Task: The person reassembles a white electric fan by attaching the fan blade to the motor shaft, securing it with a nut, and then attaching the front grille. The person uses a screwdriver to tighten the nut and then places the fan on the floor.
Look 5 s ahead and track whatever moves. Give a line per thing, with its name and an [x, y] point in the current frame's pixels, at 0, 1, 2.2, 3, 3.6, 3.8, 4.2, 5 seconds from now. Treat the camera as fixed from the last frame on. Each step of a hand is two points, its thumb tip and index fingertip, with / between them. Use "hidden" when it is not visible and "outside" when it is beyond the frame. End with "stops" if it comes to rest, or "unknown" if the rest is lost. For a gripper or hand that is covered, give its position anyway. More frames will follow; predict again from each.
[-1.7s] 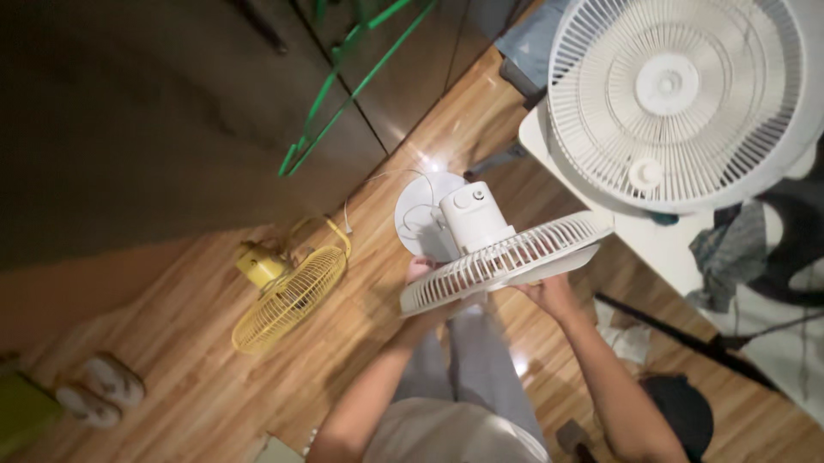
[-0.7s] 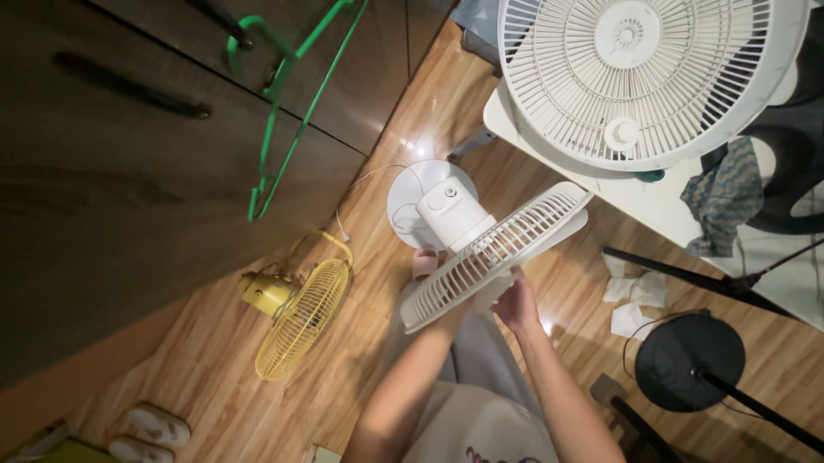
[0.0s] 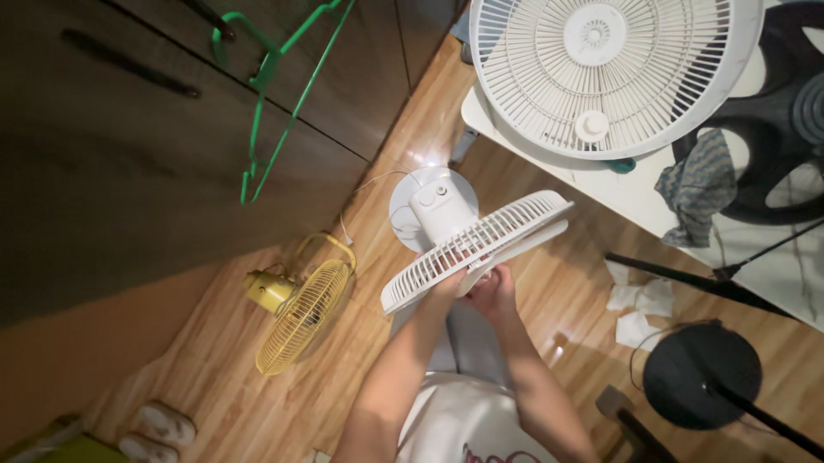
white electric fan with rear grille: [466, 243] [441, 215] [455, 217] [441, 215] [441, 221] [441, 222] [439, 220] [438, 201]
white fan blade: [483, 270] [500, 286] [463, 262] [457, 253] [462, 259] [462, 262] [456, 258] [456, 249]
left hand: [472, 249]/[481, 255] [440, 241]/[452, 235] [448, 230]/[457, 228] [424, 224]/[415, 220] [421, 228]/[411, 219] [421, 228]/[414, 221] [419, 227]/[419, 220] [444, 221]/[435, 164]
right hand: [500, 263]/[475, 262] [522, 268]/[491, 263] [481, 244]/[452, 249] [481, 240]/[447, 248] [485, 247]/[449, 256] [484, 252]/[453, 256] [478, 244]/[445, 251] [486, 237]/[464, 235]

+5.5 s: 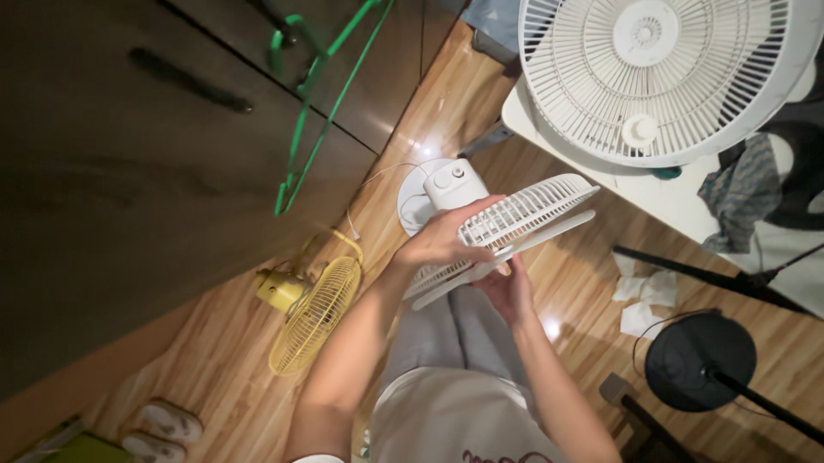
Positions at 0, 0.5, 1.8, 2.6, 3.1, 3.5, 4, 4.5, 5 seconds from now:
white electric fan with rear grille: [484, 228] [484, 251] [485, 258] [490, 231] [483, 233] [477, 223] stops
white fan blade: [500, 257] [501, 267] [502, 272] [497, 247] [497, 247] [488, 243] stops
white blade nut: [640, 130] [640, 130] [640, 130] [627, 122] [531, 251] [496, 249] [494, 251] [526, 282] [481, 318]
left hand: [487, 259]/[500, 197] [478, 290]/[499, 230] [467, 308]/[498, 245] [479, 258]/[461, 203] [467, 300]/[456, 289] [458, 270]/[458, 269] [450, 269]/[456, 265] [512, 279]/[519, 269] [491, 303]/[490, 304]
right hand: [515, 251]/[491, 242] [502, 259]/[486, 248] [502, 269]/[485, 261] [629, 121]/[621, 106] [540, 255]/[540, 242] [507, 252]/[499, 247] [503, 250]/[496, 247] [532, 310]/[541, 288] [755, 201]/[772, 206]

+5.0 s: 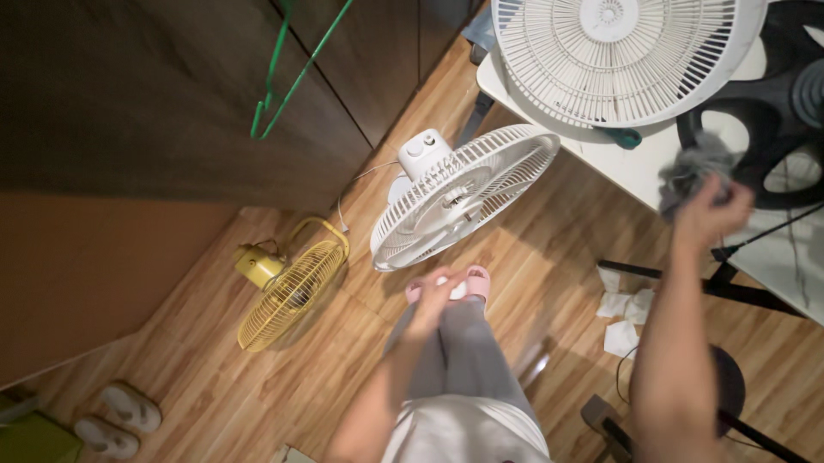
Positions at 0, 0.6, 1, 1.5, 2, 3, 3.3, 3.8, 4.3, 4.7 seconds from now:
white blade nut: [455, 288] [434, 239] hidden hidden hidden [451, 272] [453, 267] [463, 230] [463, 214] [459, 216]
gray patterned cloth: [697, 175] [468, 229] [459, 229] [458, 228] [465, 231] [692, 181] stops
left hand: [465, 272]/[464, 275] [448, 234]/[437, 222] [443, 223]/[438, 215] [444, 221]/[439, 218] [446, 224]/[442, 217] [422, 266]/[434, 248] [446, 257]/[453, 253] [435, 234]/[416, 225] [428, 219]/[425, 219] [428, 220]/[422, 216]
right hand: [711, 178]/[727, 184] [465, 231]/[475, 226] [468, 214]/[475, 211] [463, 215]/[467, 211] [475, 212]/[464, 207] [477, 278]/[471, 266] [461, 281]/[461, 258] [461, 239]/[475, 227] [460, 220]/[472, 211] [455, 222]/[463, 214]

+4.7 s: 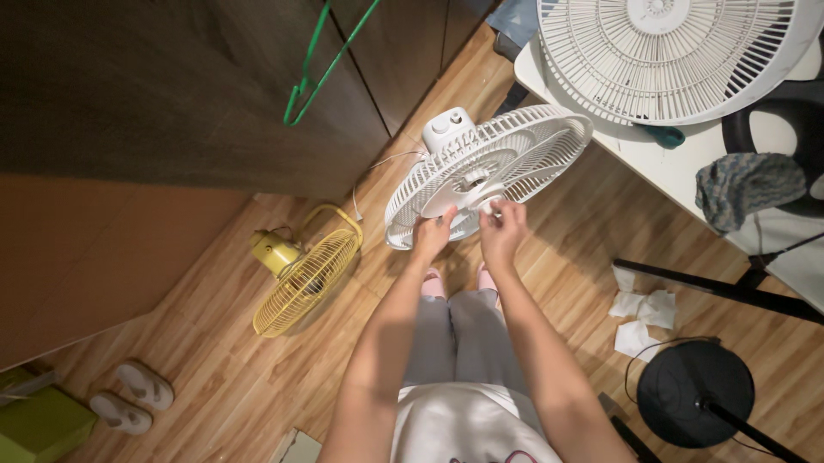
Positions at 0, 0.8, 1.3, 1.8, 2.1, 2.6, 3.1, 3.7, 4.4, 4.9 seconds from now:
right hand: [483, 213]/[492, 205] [486, 209]/[495, 208] [488, 207]/[493, 204] [507, 209]/[513, 205] [493, 202]/[482, 209] [488, 218]/[484, 209] [501, 207]/[505, 204] [486, 211]/[497, 199] [512, 204]/[514, 201] [490, 209]/[498, 202]

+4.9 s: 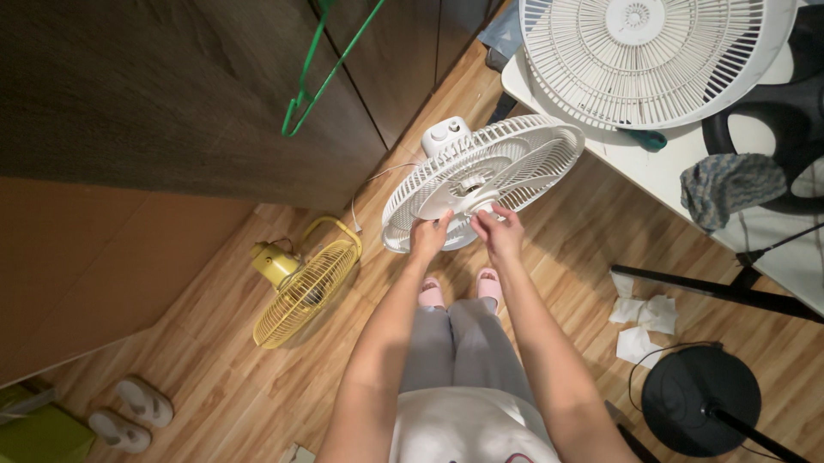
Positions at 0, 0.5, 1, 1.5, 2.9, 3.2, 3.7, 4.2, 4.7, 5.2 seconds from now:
right hand: [485, 214]/[493, 208] [490, 215]/[494, 210] [492, 203]/[475, 208] [481, 216]/[483, 209] [486, 212]/[500, 206] [495, 208]/[463, 222] [486, 205]/[475, 209] [472, 210]/[482, 210] [472, 214]/[484, 209] [480, 208]/[475, 217]

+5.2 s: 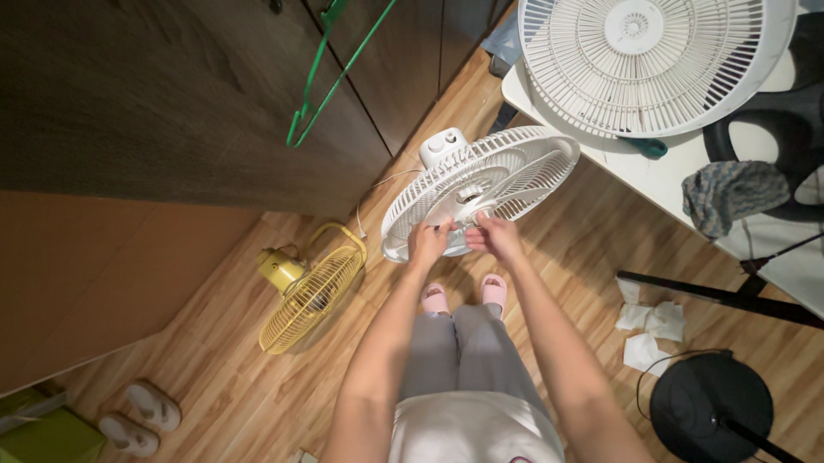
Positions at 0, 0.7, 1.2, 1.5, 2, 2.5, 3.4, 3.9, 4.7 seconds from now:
white fan blade: [476, 210] [481, 211] [482, 211] [489, 207] [493, 222] [493, 222] [493, 222] hidden hidden
white front grille: [635, 27] [635, 27] [641, 25] [655, 14] [727, 75] [574, 224] [523, 267] [503, 238] [488, 230]
left hand: [451, 219]/[453, 226] [458, 219]/[454, 225] [461, 221]/[446, 211] [441, 234]/[434, 228] [438, 246]/[444, 256] [380, 284]/[399, 263] [451, 280]/[412, 261] [427, 240]/[398, 219] [417, 239]/[389, 223]
right hand: [479, 214]/[474, 224] [515, 234]/[520, 232] [609, 146]/[607, 128] [646, 124]/[644, 118] outside outside [552, 220]/[540, 179] [552, 181]/[549, 128] [547, 184]/[550, 142]

